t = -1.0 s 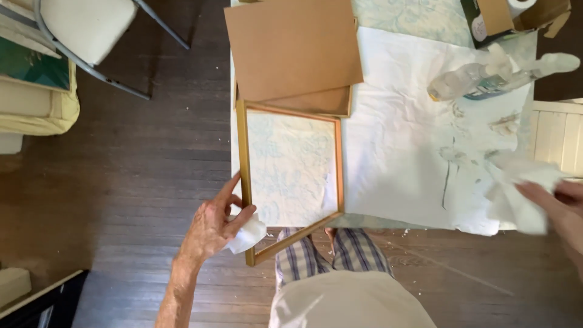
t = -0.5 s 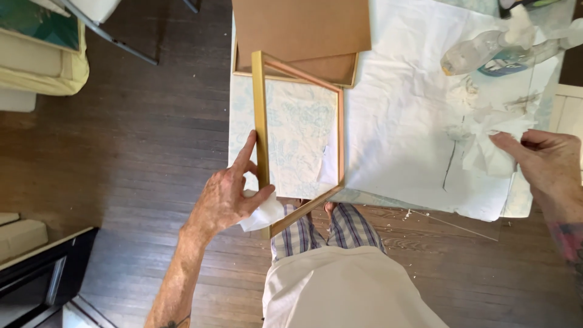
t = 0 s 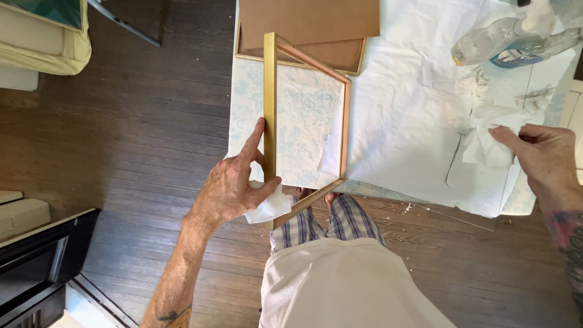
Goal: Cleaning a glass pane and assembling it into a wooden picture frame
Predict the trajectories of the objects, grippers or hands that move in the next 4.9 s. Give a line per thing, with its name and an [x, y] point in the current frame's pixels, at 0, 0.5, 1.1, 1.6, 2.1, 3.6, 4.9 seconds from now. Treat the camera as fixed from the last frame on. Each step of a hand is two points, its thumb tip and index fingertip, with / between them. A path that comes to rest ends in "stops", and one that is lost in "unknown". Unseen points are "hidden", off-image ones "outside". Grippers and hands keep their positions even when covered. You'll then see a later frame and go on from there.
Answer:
gold wooden picture frame: [308, 129] [316, 132] [331, 136] [344, 136] [287, 131] [286, 123] [286, 123]
clear glass pane: [426, 130] [425, 128] [395, 136] [350, 135] [290, 131] [292, 124] [292, 124]
brown backing board: [310, 18] [310, 18] [310, 18] [310, 18] [310, 18] [301, 21] [313, 127]
white paper towel: [270, 205] [280, 207] [303, 206] [324, 210] [214, 177] [251, 53] [237, 195]
crumpled white paper towel: [492, 135] [487, 132] [440, 124] [380, 135] [421, 188] [408, 252] [397, 189]
left hand: [276, 182]/[260, 119] [286, 184]/[272, 120] [309, 173]/[299, 122] [331, 179]/[324, 122] [216, 153]/[219, 144] [249, 39]/[240, 45] [241, 178]/[242, 168]
right hand: [492, 131]/[516, 149] [485, 125]/[522, 148] [443, 113]/[463, 147] [383, 131]/[386, 147] [432, 180]/[433, 193] [416, 239]/[415, 248] [386, 170]/[396, 163]

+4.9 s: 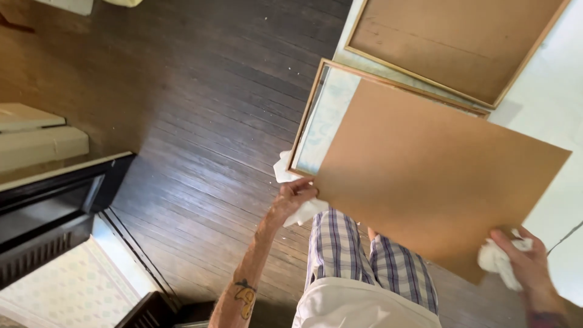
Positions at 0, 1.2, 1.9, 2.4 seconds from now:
brown backing board: [437, 173] [387, 139] [386, 140] [418, 159]
white paper towel: [306, 211] [307, 197] [302, 197] [455, 247]
crumpled white paper towel: [501, 260] [443, 212] [431, 208] [459, 221]
left hand: [315, 194]/[316, 180] [302, 179]/[282, 166] [301, 179]/[288, 165] [483, 221]/[448, 209]
right hand: [494, 233]/[505, 226] [435, 189]/[442, 189] [430, 198]/[438, 173] [460, 242]/[462, 221]

